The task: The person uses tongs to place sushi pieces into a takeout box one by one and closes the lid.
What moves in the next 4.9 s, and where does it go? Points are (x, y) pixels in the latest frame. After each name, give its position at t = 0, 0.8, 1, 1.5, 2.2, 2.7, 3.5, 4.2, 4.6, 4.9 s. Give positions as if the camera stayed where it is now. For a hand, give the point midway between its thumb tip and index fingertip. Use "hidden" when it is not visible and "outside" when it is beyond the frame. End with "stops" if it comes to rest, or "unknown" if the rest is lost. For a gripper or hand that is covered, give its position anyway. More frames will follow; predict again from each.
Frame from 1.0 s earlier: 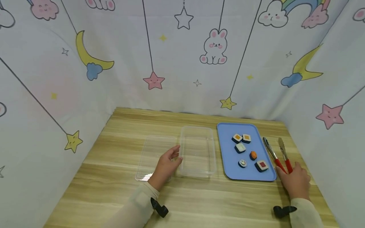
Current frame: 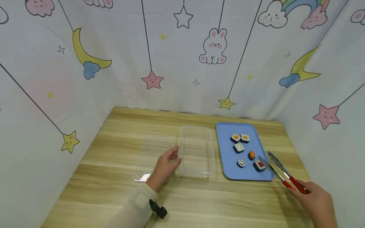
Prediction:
red-handled metal tongs: (286, 179) (283, 183) (276, 170) (212, 142) (214, 133) (264, 167) (249, 157) (210, 139) (230, 135) (267, 160)
square sushi with red center: (259, 165) (258, 162) (251, 149) (189, 137) (185, 138) stops
small round smiley-face sushi: (241, 163) (241, 163) (241, 163) (241, 163) (241, 163) (241, 163) (225, 142) (193, 139) stops
right hand: (285, 182) (283, 187) (276, 174) (214, 144) (215, 136) (263, 170) (249, 162) (213, 142) (232, 140) (265, 163)

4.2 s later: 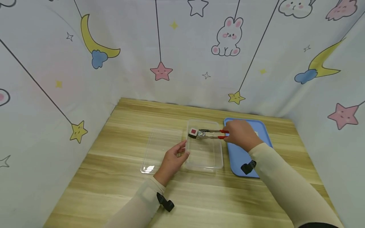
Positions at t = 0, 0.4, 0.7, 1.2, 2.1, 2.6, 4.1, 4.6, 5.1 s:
red-handled metal tongs: (220, 134) (241, 131) (277, 158) (281, 170) (212, 140) (255, 134) (257, 139) (230, 144) (217, 146)
small orange roe sushi: (260, 153) (260, 153) (260, 153) (260, 150) (192, 139) stops
square sushi with orange center: (254, 135) (254, 135) (254, 135) (254, 135) (254, 135) (254, 135) (232, 122) (202, 138) (192, 148)
right hand: (221, 137) (241, 136) (274, 161) (280, 173) (212, 143) (253, 138) (257, 142) (231, 147) (217, 148)

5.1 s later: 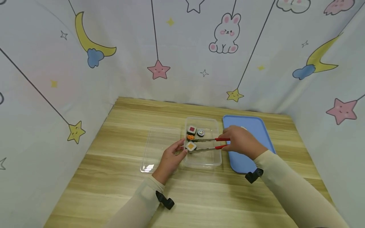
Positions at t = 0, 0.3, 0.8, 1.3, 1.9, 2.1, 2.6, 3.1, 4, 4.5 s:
red-handled metal tongs: (216, 144) (216, 144) (237, 136) (262, 140) (264, 142) (264, 140) (265, 140) (258, 135) (224, 140) (221, 140)
square sushi with orange center: (244, 129) (244, 129) (244, 129) (244, 129) (243, 131) (243, 130) (243, 130) (234, 123) (201, 139) (201, 143)
right hand: (217, 145) (216, 145) (237, 139) (260, 143) (263, 144) (263, 143) (263, 143) (257, 138) (224, 144) (222, 144)

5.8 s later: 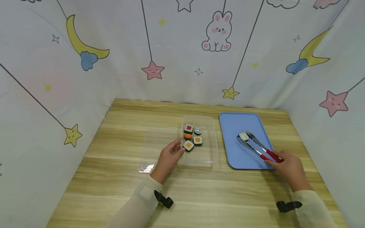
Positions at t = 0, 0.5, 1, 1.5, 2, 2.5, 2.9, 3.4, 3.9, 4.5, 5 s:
red-handled metal tongs: (264, 153) (264, 154) (258, 146) (230, 148) (219, 145) (237, 133) (280, 142) (284, 150) stops
square sushi with pale green center: (244, 137) (243, 137) (234, 128) (202, 142) (197, 152) stops
left hand: (181, 142) (180, 143) (181, 143) (181, 143) (180, 142) (181, 142) (181, 142) (180, 142) (162, 136) (154, 137) (147, 136)
right hand: (263, 157) (264, 158) (257, 149) (231, 150) (221, 148) (237, 137) (276, 144) (279, 153) (257, 139) (162, 160) (161, 155)

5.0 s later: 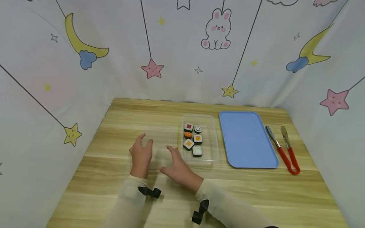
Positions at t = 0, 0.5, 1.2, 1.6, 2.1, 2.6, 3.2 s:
clear plastic lid: (159, 146) (159, 130) (198, 133) (199, 136) stops
left hand: (146, 135) (140, 123) (178, 123) (179, 128) stops
right hand: (161, 154) (171, 143) (210, 126) (209, 137) (204, 144) (202, 144) (204, 141)

